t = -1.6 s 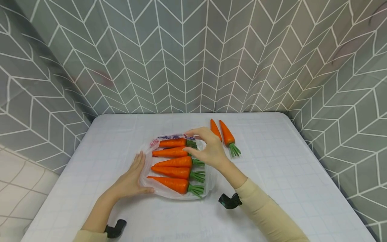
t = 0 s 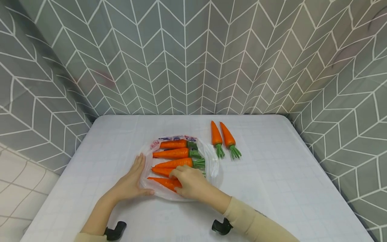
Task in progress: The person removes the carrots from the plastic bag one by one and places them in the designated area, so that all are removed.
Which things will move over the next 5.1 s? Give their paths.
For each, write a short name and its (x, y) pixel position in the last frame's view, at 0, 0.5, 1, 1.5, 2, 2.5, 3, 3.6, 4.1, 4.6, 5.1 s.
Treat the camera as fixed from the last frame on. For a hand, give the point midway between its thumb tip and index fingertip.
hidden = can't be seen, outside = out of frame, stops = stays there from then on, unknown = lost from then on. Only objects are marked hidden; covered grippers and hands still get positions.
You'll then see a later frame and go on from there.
orange carrot with green top: (171, 185) (170, 186) (175, 168) (182, 150) (184, 148) (193, 145) (203, 144) (219, 141) (229, 138) (242, 135) (252, 134)
right hand: (170, 186) (172, 188) (173, 172) (179, 153) (183, 152) (193, 149) (204, 147) (219, 144) (229, 142) (243, 139) (254, 136)

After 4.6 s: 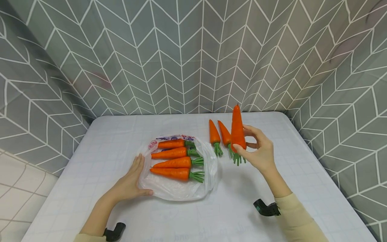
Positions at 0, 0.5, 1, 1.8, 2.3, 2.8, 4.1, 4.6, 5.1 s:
orange carrot with green top: (238, 134) (249, 132) (255, 130) (251, 129) (248, 128) (243, 131) (237, 137) stops
right hand: (240, 137) (251, 134) (257, 132) (252, 129) (249, 128) (244, 130) (243, 131) (242, 135) (234, 132)

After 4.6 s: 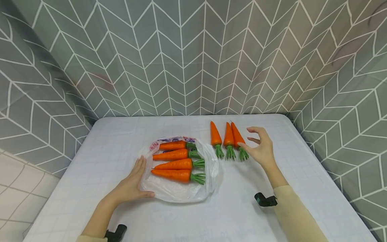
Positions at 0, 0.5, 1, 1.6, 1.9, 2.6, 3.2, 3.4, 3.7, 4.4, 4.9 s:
right hand: (243, 137) (235, 134) (225, 134) (205, 138) (198, 141) (183, 147) (171, 152) (169, 153) (166, 154) (167, 173) (170, 178)

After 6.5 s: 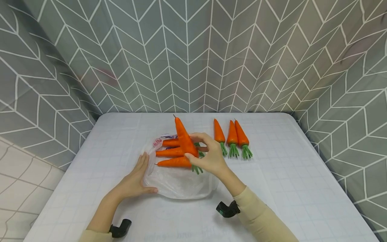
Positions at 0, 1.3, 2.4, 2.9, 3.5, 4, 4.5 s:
orange carrot with green top: (187, 143) (216, 138) (242, 134) (252, 133) (269, 133) (276, 132) (263, 135)
right hand: (187, 147) (214, 140) (241, 138) (252, 136) (272, 136) (278, 133) (264, 131)

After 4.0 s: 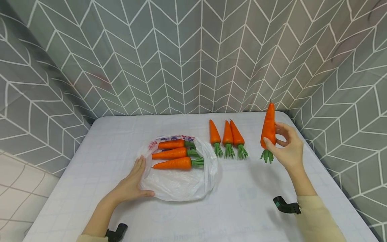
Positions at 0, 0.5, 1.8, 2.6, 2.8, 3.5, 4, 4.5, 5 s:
orange carrot with green top: (268, 131) (257, 134) (246, 137) stops
right hand: (272, 132) (258, 130) (246, 132) (244, 132) (239, 130) (220, 134) (202, 141) (184, 147) (172, 147)

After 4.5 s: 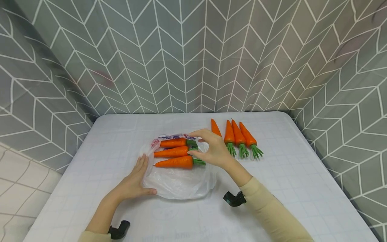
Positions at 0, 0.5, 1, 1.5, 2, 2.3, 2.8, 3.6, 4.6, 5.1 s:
orange carrot with green top: (180, 162) (180, 162) (180, 162) (180, 162) (180, 162) (180, 162) (179, 164) (180, 152) (187, 139) (199, 136)
right hand: (187, 145) (175, 145) (170, 148) (175, 148) (178, 157) (178, 161) (178, 164) (180, 154) (187, 143) (200, 140)

